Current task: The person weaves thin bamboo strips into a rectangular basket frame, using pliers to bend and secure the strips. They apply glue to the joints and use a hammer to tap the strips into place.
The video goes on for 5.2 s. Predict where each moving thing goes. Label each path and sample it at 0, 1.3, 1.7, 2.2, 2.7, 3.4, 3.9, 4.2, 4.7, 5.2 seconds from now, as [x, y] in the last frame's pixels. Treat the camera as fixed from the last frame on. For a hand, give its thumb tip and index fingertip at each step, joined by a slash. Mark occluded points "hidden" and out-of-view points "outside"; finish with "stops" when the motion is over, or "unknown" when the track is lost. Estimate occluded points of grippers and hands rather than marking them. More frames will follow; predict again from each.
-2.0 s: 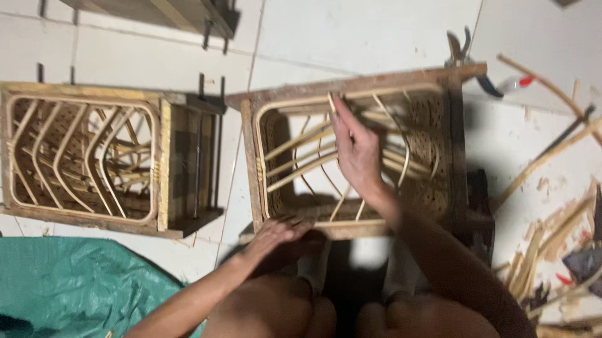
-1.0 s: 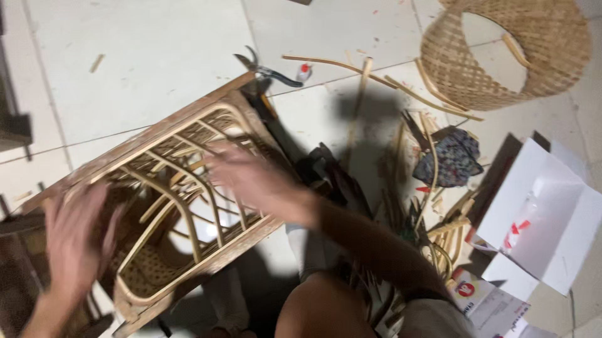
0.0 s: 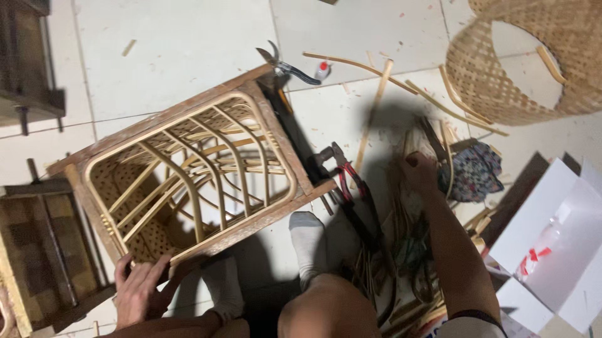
wooden mold with rectangular woven basket: [191, 180] [187, 169] [187, 175] [186, 177] [197, 174] [211, 166] [213, 171] [209, 175] [189, 176] [179, 173]
ball-peen hammer: [350, 205] [350, 205] [350, 205] [350, 205] [350, 205] [350, 205] [350, 205] [350, 205] [350, 205] [338, 183]
bent bamboo strip: hidden hidden hidden [368, 168] [204, 209] [46, 192] [76, 194] [104, 196] [35, 98] [35, 98]
left hand: [175, 285]/[161, 251] [162, 272]/[167, 244] [173, 275]/[165, 249] [171, 275]/[161, 250] [139, 279]/[153, 247] [156, 263]/[165, 248] [92, 157]/[116, 129] [89, 169]/[120, 139] [99, 179]/[92, 159] [179, 301]/[162, 246]
right hand: [400, 157]/[406, 154] [428, 111]/[428, 109] [412, 133]/[416, 126] [381, 156]/[382, 148] [255, 105]/[251, 84] [128, 154]/[126, 136] [136, 163]/[137, 149] [134, 165]/[128, 152] [188, 171]/[178, 152] [322, 189]/[322, 183]

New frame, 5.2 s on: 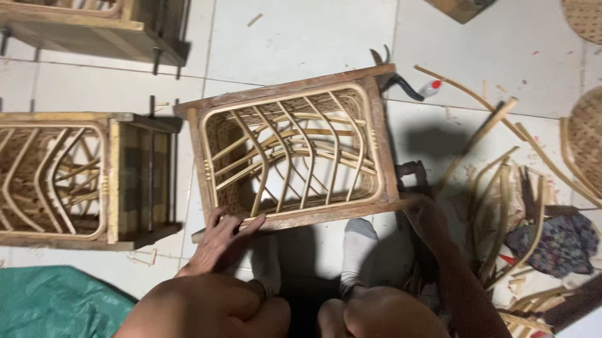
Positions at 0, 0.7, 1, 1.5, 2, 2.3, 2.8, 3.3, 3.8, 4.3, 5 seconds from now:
wooden mold with rectangular woven basket: [290, 152] [274, 127] [280, 124] [286, 111] [305, 91] [315, 102] [323, 98] [327, 102] [327, 110] [324, 112] [314, 104]
ball-peen hammer: [420, 207] [457, 152] [398, 62] [402, 86] [419, 171] [419, 209] [281, 147] [267, 161] [286, 101] [271, 135] [319, 230]
left hand: [257, 264]/[258, 212] [196, 198]/[222, 176] [239, 207]/[225, 194] [244, 151]/[224, 135] [246, 96]/[231, 70] [257, 143]/[243, 124] [262, 180]/[254, 160] [285, 207]/[255, 173] [277, 210]/[251, 175] [279, 213]/[251, 177] [274, 229]/[244, 178]
right hand: [402, 207]/[404, 201] [444, 153]/[449, 149] [388, 60]/[396, 62] [392, 77]/[403, 86] [413, 157]/[419, 156] [410, 193]/[399, 202] [289, 145]/[284, 136] [267, 159]/[260, 140] [275, 87]/[272, 83] [275, 132]/[265, 118] [311, 235]/[306, 205]

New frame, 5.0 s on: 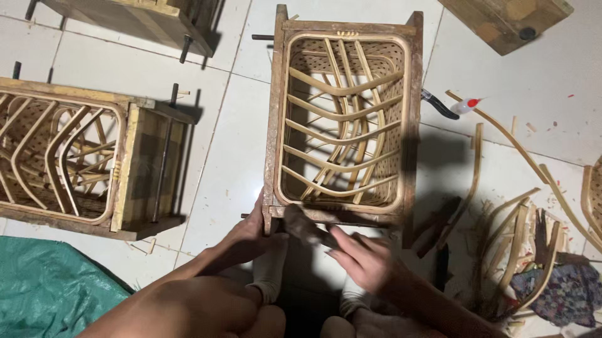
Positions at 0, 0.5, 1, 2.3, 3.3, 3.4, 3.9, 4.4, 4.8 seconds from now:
wooden mold with rectangular woven basket: [343, 120] [343, 120] [333, 117] [320, 130] [333, 143] [333, 142] [339, 125] [329, 123] [335, 129]
ball-peen hammer: [348, 252] [406, 254] [466, 238] [443, 66] [368, 40] [358, 38] [299, 111] [442, 179] [432, 220]
left hand: [288, 239]/[264, 183] [299, 232]/[307, 203] [290, 217]/[313, 195] [281, 210]/[277, 180] [269, 203]/[281, 193] [270, 202]/[281, 193] [255, 174]/[253, 163] [257, 173]/[254, 166] [263, 177]/[265, 176]
right hand: [328, 252]/[329, 222] [390, 254]/[389, 232] [435, 229]/[440, 206] [421, 58]/[422, 45] [356, 34]/[352, 36] [347, 30]/[341, 37] [275, 110]/[270, 89] [431, 178]/[434, 182] [421, 214]/[422, 214]

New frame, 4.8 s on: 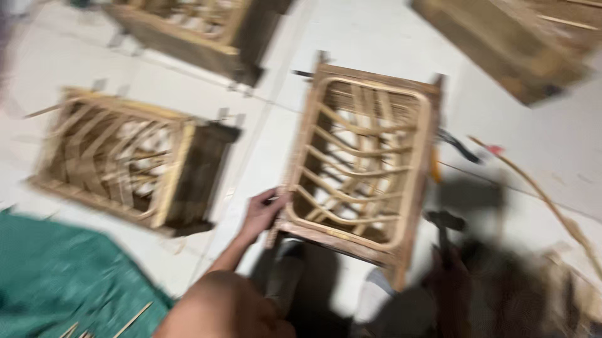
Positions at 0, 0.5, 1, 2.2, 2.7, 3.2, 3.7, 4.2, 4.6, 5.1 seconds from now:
wooden mold with rectangular woven basket: [359, 161] [360, 158] [345, 164] [350, 178] stops
ball-peen hammer: [446, 263] [428, 255] [419, 248] stops
small glue bottle with red cap: [490, 152] [490, 152] [487, 153] [390, 71] [364, 63] [359, 65] [379, 66] [411, 73] [418, 77] [487, 154]
left hand: [287, 196]/[289, 196] [274, 189]/[282, 193] [267, 196]/[269, 198] [272, 204]/[275, 197] [273, 204]/[274, 197] [272, 204]/[274, 195] [273, 204]/[274, 196] [272, 205]/[273, 197] [271, 205]/[272, 197] [271, 189]/[266, 183]
right hand: [435, 255]/[436, 255] [410, 240]/[414, 247] [466, 151]/[479, 154] [389, 98]/[395, 78] [369, 91]/[373, 71] [365, 88]/[368, 72] [383, 95]/[388, 79] [405, 103]/[415, 88] [411, 104]/[421, 89] [465, 174]/[473, 186]

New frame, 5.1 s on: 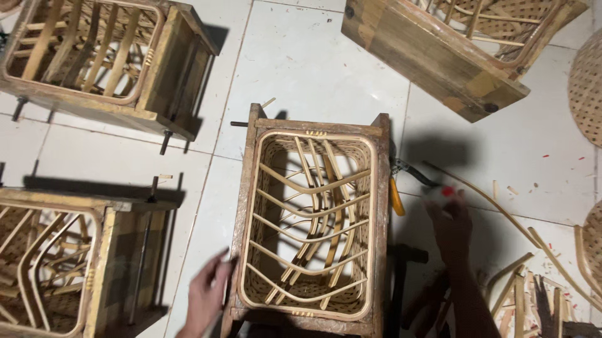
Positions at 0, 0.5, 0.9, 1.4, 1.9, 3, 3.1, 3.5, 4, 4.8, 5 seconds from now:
wooden mold with rectangular woven basket: [310, 223] [306, 224] [309, 222] [313, 221] [308, 222] [303, 220] [301, 218] [302, 216] [299, 210] stops
ball-peen hammer: [398, 291] [398, 291] [395, 295] [424, 219] [351, 155] [375, 160] [383, 166] [413, 194] [409, 295] [392, 289] [392, 289]
small glue bottle with red cap: [445, 195] [459, 221] [455, 220] [455, 220] [455, 220] [455, 220] [455, 220] [455, 220] [455, 220] [455, 220] [458, 228]
left hand: [227, 263]/[223, 251] [264, 145]/[234, 121] [269, 141]/[247, 129] [273, 140]/[253, 129] [266, 143]/[251, 125] [268, 137]/[249, 123] [270, 136]/[251, 123] [257, 164]/[233, 144] [257, 317]/[268, 295] [264, 309]/[259, 281] [264, 310]/[258, 282]
right hand: [430, 202]/[439, 213] [440, 227]/[456, 238] [395, 290]/[406, 291] [420, 213]/[407, 205] [338, 141]/[329, 144] [362, 154]/[356, 137] [375, 153]/[369, 146] [397, 169]/[388, 169] [401, 289]/[397, 270] [400, 271]/[401, 277] [444, 225]/[470, 222]

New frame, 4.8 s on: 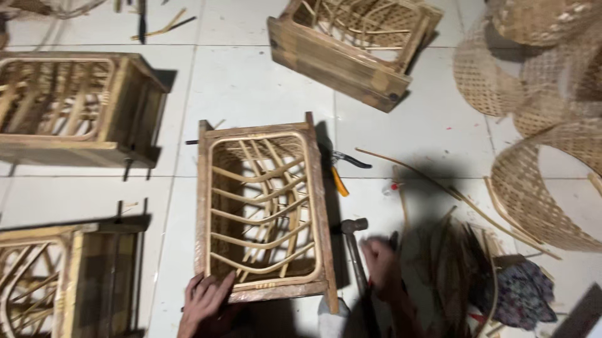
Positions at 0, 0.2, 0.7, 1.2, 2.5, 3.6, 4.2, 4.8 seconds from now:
wooden mold with rectangular woven basket: [262, 208] [261, 210] [266, 213] [266, 207] [271, 211] [275, 213] [272, 214] [272, 208]
small glue bottle with red cap: [391, 190] [393, 190] [387, 184] [294, 136] [292, 125] [329, 137] [328, 171] [333, 194]
left hand: [242, 300]/[231, 270] [243, 304]/[232, 275] [236, 298]/[233, 271] [231, 286]/[206, 262] [232, 296]/[206, 270] [232, 296]/[208, 271] [228, 296]/[205, 271] [229, 290]/[207, 265]
right hand: [362, 245]/[366, 251] [386, 193]/[405, 187] [379, 190]/[392, 185] [300, 145]/[305, 128] [305, 133]/[301, 121] [330, 150]/[336, 143] [330, 174]/[330, 181] [335, 195]/[334, 207]

